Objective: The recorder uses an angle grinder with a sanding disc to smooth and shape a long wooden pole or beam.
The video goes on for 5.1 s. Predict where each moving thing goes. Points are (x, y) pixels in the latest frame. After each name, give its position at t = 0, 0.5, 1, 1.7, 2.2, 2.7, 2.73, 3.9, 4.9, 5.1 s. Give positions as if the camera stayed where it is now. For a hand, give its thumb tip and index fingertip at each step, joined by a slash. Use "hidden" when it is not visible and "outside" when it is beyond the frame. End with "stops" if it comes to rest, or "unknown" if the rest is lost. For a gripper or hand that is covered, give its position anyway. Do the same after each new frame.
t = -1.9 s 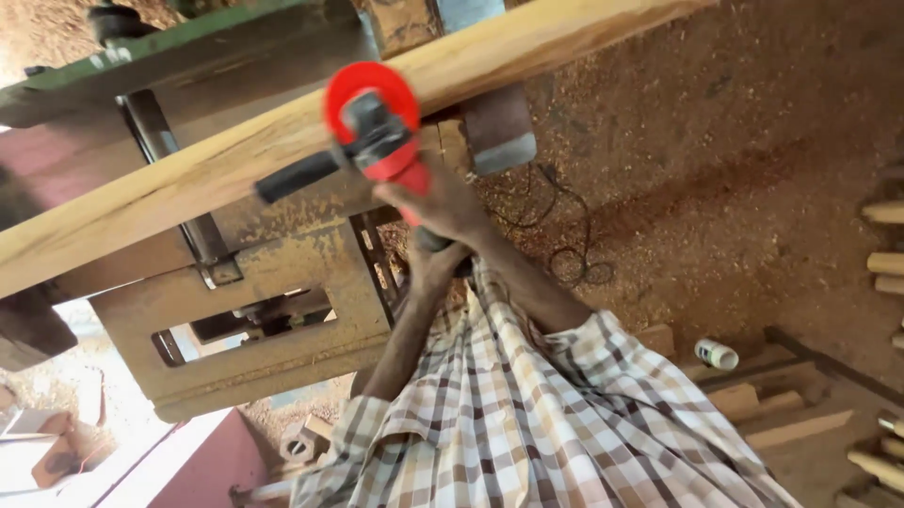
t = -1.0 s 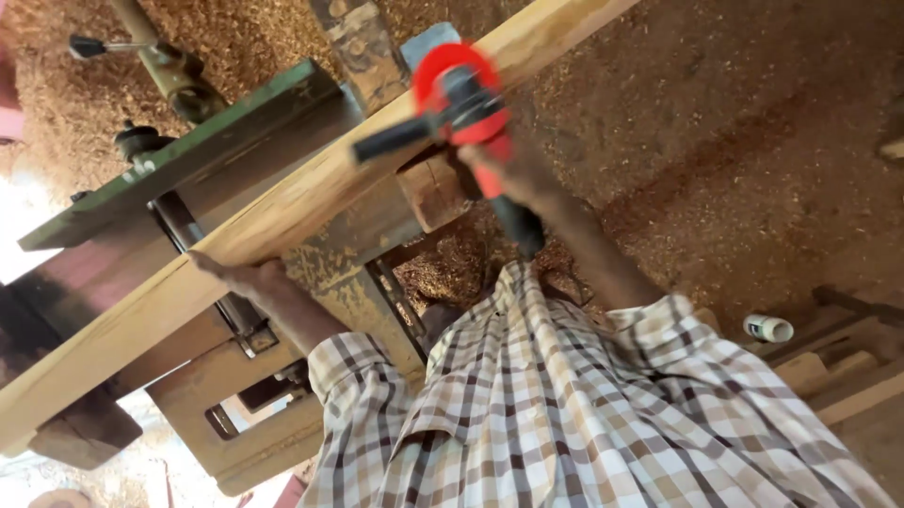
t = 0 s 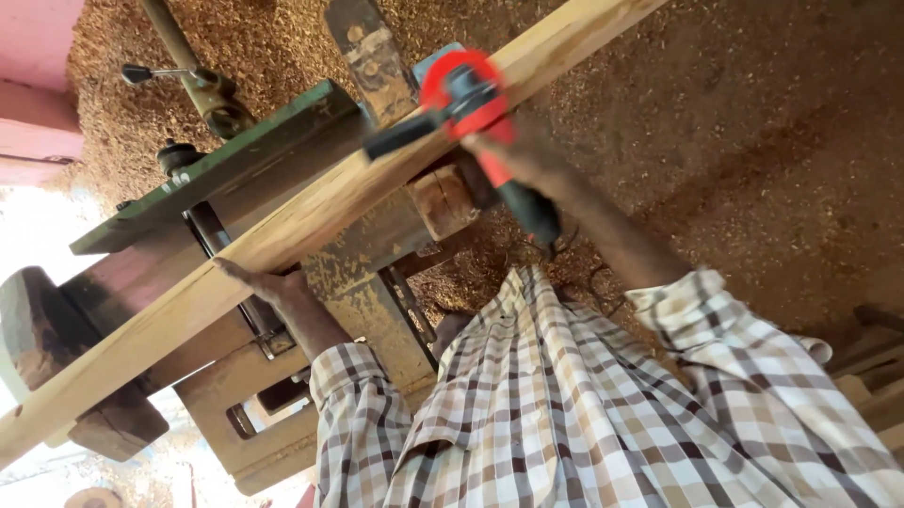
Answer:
red and black angle grinder: (486, 135) (602, 73) (492, 156) (382, 258) (379, 248) (318, 316) (337, 303) (313, 294) (452, 193) (416, 199)
long wooden pole: (319, 212) (311, 235) (311, 235) (311, 235) (311, 235) (311, 235) (311, 235) (311, 235) (319, 242) (296, 240)
left hand: (239, 265)/(225, 254) (301, 344)/(317, 338) (505, 267)/(481, 236) (452, 330)/(437, 302) (437, 322)/(417, 291) (398, 352)/(391, 336) (411, 348)/(400, 327) (396, 334)/(388, 317) (217, 296)/(228, 275) (226, 305)/(243, 288)
right hand: (465, 141)/(454, 116) (590, 59)/(591, 62) (480, 155)/(486, 148) (358, 280)/(369, 260) (354, 272)/(363, 261) (297, 353)/(310, 321) (318, 336)/(330, 311) (296, 325)/(307, 299) (433, 196)/(438, 180) (402, 218)/(410, 205)

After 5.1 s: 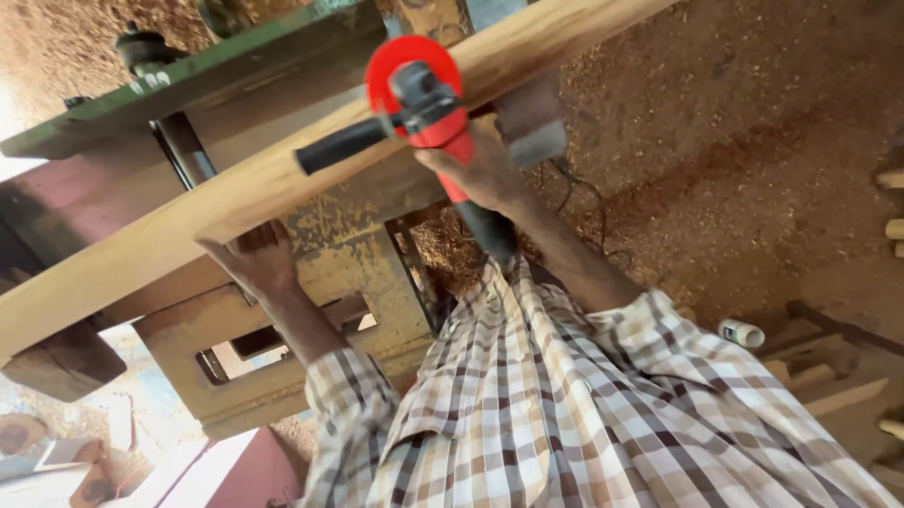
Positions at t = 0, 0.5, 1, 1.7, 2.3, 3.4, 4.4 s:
red and black angle grinder: (441, 137) (703, 3) (418, 86) outside outside outside (778, 3)
long wooden pole: (282, 175) (291, 121) stops
left hand: (200, 241)/(218, 224) (445, 215)/(439, 202) (507, 167)/(490, 146) (727, 78)/(704, 62) (778, 21)/(761, 19) (706, 93)/(693, 78) (419, 182)/(413, 174)
right hand: (423, 157)/(431, 144) outside (407, 115)/(413, 101) outside outside outside outside

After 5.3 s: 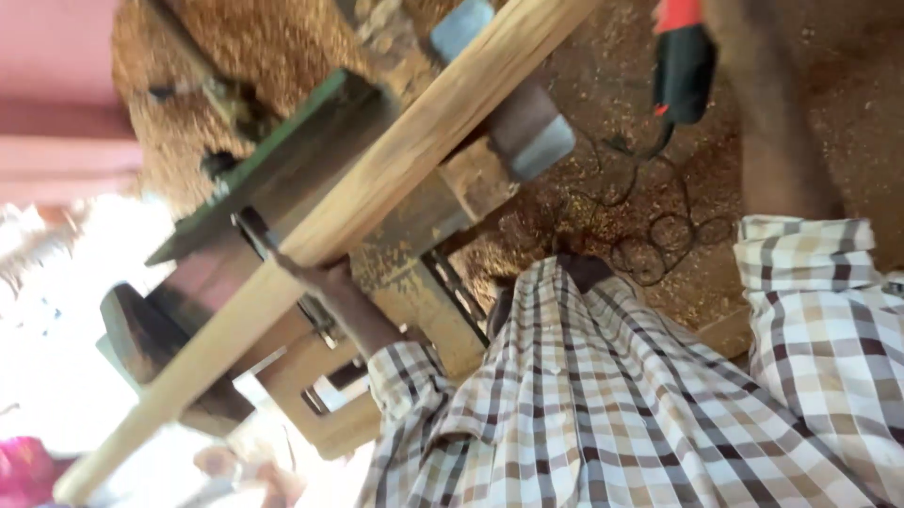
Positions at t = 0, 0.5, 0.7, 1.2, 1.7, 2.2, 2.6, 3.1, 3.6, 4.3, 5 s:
red and black angle grinder: (681, 25) (391, 215) (403, 209) (581, 81) (328, 321) (469, 213) (393, 276) (433, 249) (430, 215) (283, 388) (401, 264)
long wooden pole: (345, 212) (431, 170) stops
left hand: (274, 258)/(294, 236) (439, 265)/(418, 248) (491, 252)/(477, 234) (644, 143)/(611, 128) (408, 332)/(400, 322) (539, 290)/(500, 259) (472, 320)/(445, 296) (514, 306)/(479, 280) (503, 283)/(476, 263) (349, 403)/(340, 386) (476, 332)/(439, 298)
right hand: (563, 76)/(558, 63) (381, 238)/(390, 231) (393, 233)/(406, 221) (565, 62)/(570, 76) (324, 346)/(336, 315) (447, 242)/(455, 231) (371, 313)/(375, 293) (415, 282)/(420, 266) (414, 232)/(427, 224) (275, 419)/(288, 385) (389, 291)/(397, 280)

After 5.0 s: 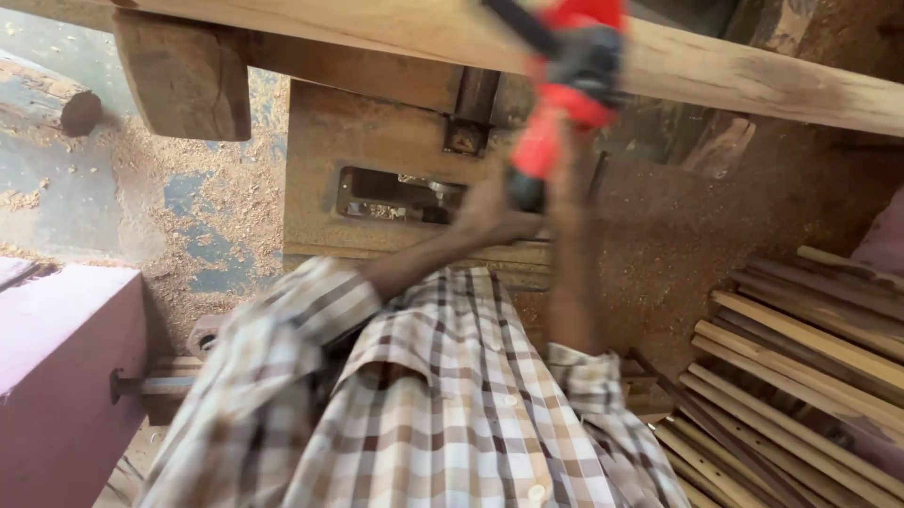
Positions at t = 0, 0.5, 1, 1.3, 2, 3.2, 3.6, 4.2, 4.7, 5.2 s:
red and black angle grinder: (568, 102) (432, 125) (670, 120) (341, 58) (590, 102) (709, 210) (778, 327) (760, 338) (806, 290) (874, 199)
long wooden pole: (516, 35) (516, 35) (516, 35) (516, 35) (516, 35) (516, 35) (516, 35) outside outside outside
left hand: (542, 221)/(516, 161) (470, 216)/(451, 177) (580, 217)/(561, 165) (442, 173)/(419, 141) (558, 208)/(531, 157) (649, 253)/(647, 212) outside outside outside outside
right hand: (559, 115)/(548, 110) (413, 154)/(420, 132) (675, 121)/(645, 118) (332, 89)/(331, 59) (590, 91)/(570, 92) (692, 210)/(677, 204) (782, 322)/(776, 312) (816, 342)/(816, 335) (848, 291)/(848, 282) (857, 200)/(856, 187)

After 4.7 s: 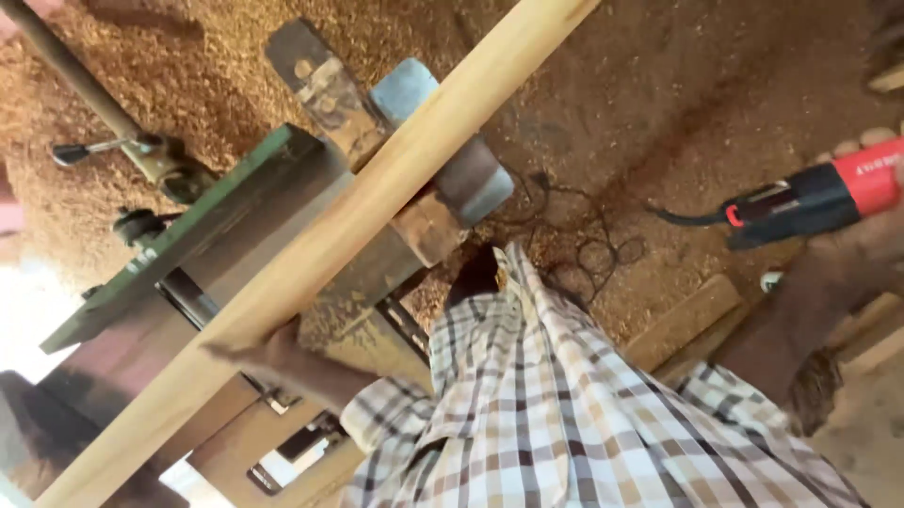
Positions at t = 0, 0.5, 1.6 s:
red and black angle grinder: (856, 181) (739, 106) (719, 78)
long wooden pole: (302, 271) (301, 286) (343, 304)
left hand: (203, 345)/(217, 305) (193, 405)/(167, 405) (282, 396)/(259, 373)
right hand: outside (713, 137)/(711, 105) (699, 110)/(696, 83)

